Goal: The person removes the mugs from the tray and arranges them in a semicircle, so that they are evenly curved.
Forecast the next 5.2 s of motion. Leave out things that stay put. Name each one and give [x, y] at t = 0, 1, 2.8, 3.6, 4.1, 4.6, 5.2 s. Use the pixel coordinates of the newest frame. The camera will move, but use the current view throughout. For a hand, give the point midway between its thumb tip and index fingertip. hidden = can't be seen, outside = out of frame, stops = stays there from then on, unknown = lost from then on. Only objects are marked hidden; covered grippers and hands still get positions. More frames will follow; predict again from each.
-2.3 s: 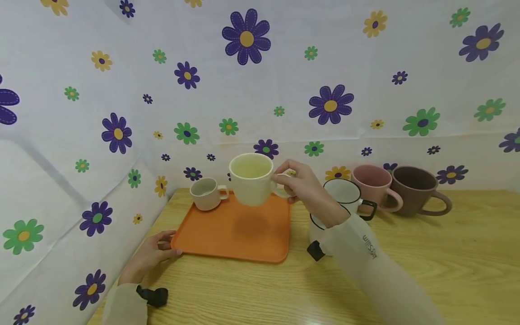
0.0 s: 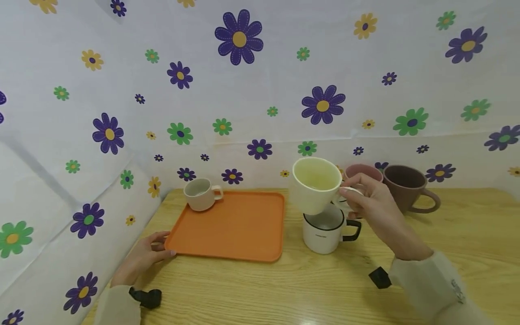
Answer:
large pale yellow mug: [314, 185] [384, 197] [419, 222] [428, 222] stops
right hand: [339, 188] [406, 207] [440, 226] [450, 223] [455, 220] [463, 179] [390, 152]

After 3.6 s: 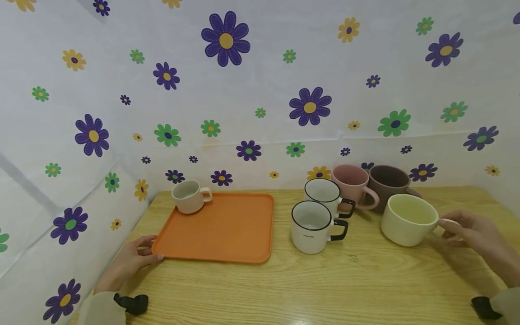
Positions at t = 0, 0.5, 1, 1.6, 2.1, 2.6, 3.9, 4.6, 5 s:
right hand: [432, 220] [437, 217] [444, 178] [375, 152] [320, 150] [289, 153] [244, 167] [232, 177] [223, 184]

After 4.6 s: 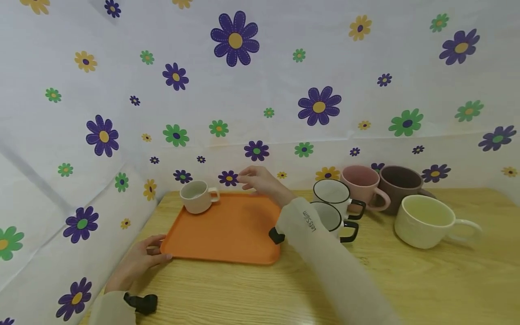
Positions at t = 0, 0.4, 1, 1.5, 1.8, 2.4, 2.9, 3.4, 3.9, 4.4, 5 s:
small light grey mug: [196, 197] [196, 197] [196, 197] [196, 197] [196, 198] [202, 202] [205, 199] [207, 204] [215, 206] [223, 207] [237, 208]
right hand: [240, 177] [230, 184] [226, 189] [218, 191] [217, 192] [215, 200] [220, 194] [226, 198] [235, 200] [244, 200] [259, 200]

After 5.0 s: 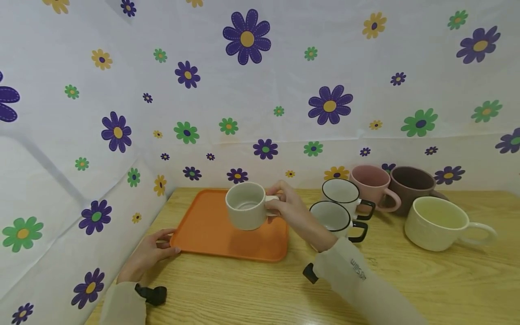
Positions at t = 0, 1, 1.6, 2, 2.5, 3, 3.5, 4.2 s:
small light grey mug: [246, 206] [283, 198] [305, 200] [318, 203] [336, 207] [351, 214] [368, 221] hidden
right hand: [268, 198] [306, 194] [327, 196] [341, 200] [361, 204] [379, 213] [397, 221] unknown

